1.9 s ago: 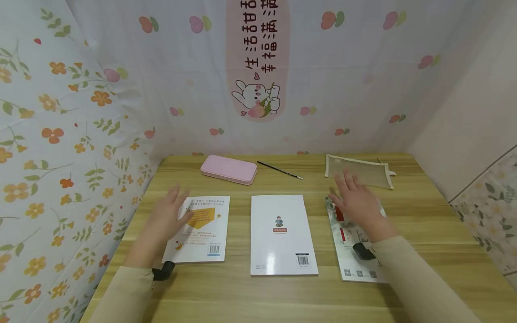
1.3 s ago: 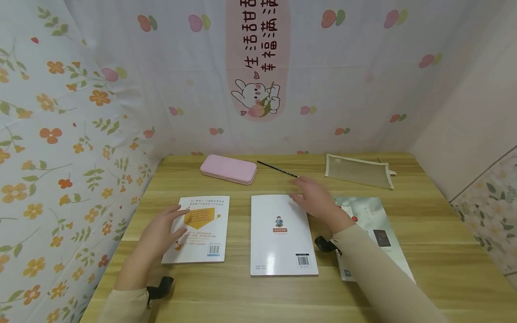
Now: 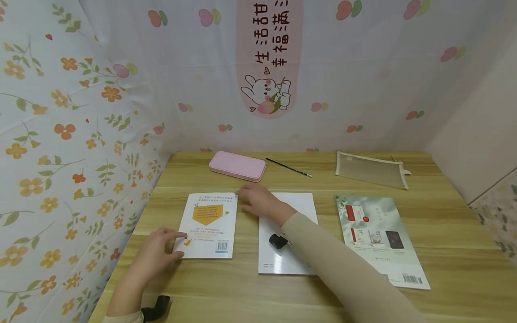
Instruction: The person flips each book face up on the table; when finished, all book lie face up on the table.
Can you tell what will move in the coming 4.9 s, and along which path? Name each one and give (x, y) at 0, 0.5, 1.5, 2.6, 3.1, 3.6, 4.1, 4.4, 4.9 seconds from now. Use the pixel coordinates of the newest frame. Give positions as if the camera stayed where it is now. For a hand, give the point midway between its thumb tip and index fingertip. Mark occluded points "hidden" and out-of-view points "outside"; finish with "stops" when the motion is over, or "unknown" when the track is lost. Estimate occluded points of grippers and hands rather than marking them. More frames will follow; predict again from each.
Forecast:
small book with orange bear cover: (208, 224) (207, 224) (206, 223) (198, 208) (192, 200) (193, 201) (199, 215) (203, 222) (207, 226)
left hand: (186, 247) (183, 254) (181, 252) (164, 232) (151, 224) (150, 220) (162, 225) (166, 231) (172, 240)
right hand: (240, 201) (238, 203) (235, 200) (235, 185) (236, 182) (235, 183) (237, 194) (236, 205) (239, 210)

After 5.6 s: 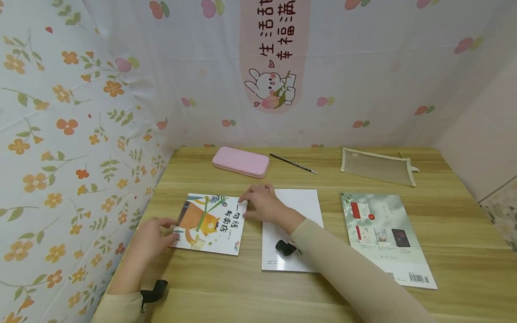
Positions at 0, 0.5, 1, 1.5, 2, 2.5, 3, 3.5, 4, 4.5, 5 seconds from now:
left hand: (179, 230) (184, 201) (192, 202) (185, 212) (186, 222) (185, 231) (184, 242) (187, 245) (201, 228) (229, 229) (251, 237)
right hand: (242, 211) (235, 240) (234, 252) (244, 240) (252, 221) (247, 209) (242, 200) (240, 198) (261, 202) (293, 204) (311, 197)

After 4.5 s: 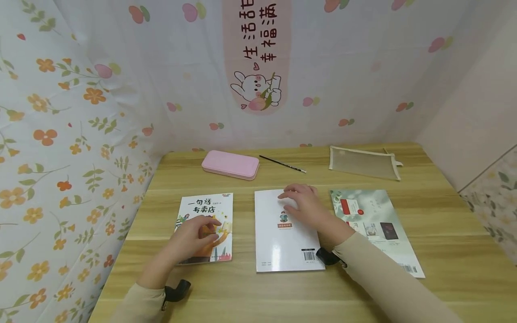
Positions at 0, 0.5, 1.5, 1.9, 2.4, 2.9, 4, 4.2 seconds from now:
left hand: (221, 233) (243, 240) (260, 255) (261, 257) (261, 256) (261, 257) (257, 256) (253, 253)
right hand: (284, 203) (302, 197) (308, 198) (310, 199) (309, 197) (309, 198) (313, 194) (314, 191)

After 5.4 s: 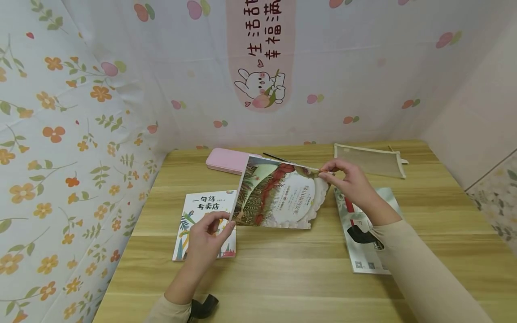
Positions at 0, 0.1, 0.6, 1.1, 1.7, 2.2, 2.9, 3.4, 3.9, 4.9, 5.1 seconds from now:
book with floral front and white back: (279, 193) (280, 194) (282, 207) (285, 219) (287, 223) stops
left hand: (236, 221) (235, 220) (236, 220) (251, 236) (253, 245) (252, 243) (254, 204) (257, 203) (256, 208) (257, 224) (257, 226)
right hand: (324, 175) (323, 176) (320, 188) (318, 204) (317, 206) (319, 207) (324, 229) (327, 248) (331, 242) (330, 215) (329, 212)

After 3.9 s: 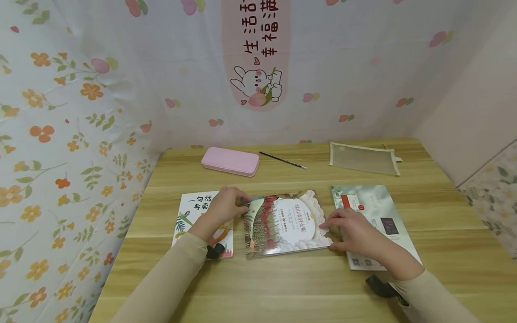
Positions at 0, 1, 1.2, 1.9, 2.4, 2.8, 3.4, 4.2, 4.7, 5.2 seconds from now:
left hand: (253, 207) (254, 223) (254, 226) (253, 246) (257, 253) (265, 250) (293, 239) (345, 248) (352, 252) (349, 257)
right hand: (328, 240) (327, 213) (326, 210) (311, 192) (307, 189) (322, 192) (347, 197) (381, 190) (389, 197) (388, 197)

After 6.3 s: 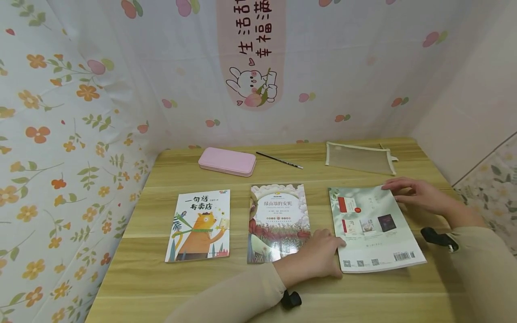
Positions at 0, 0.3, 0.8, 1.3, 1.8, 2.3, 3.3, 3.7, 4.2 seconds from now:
magazine with white front and green back: (372, 227) (368, 225) (365, 215) (364, 201) (363, 185) (367, 199) (364, 217) stops
left hand: (348, 263) (346, 259) (333, 251) (327, 233) (323, 214) (327, 216) (333, 247) (331, 244) (318, 203)
right hand: (392, 195) (395, 192) (398, 186) (402, 176) (406, 167) (402, 176) (385, 196) (384, 199) (395, 219)

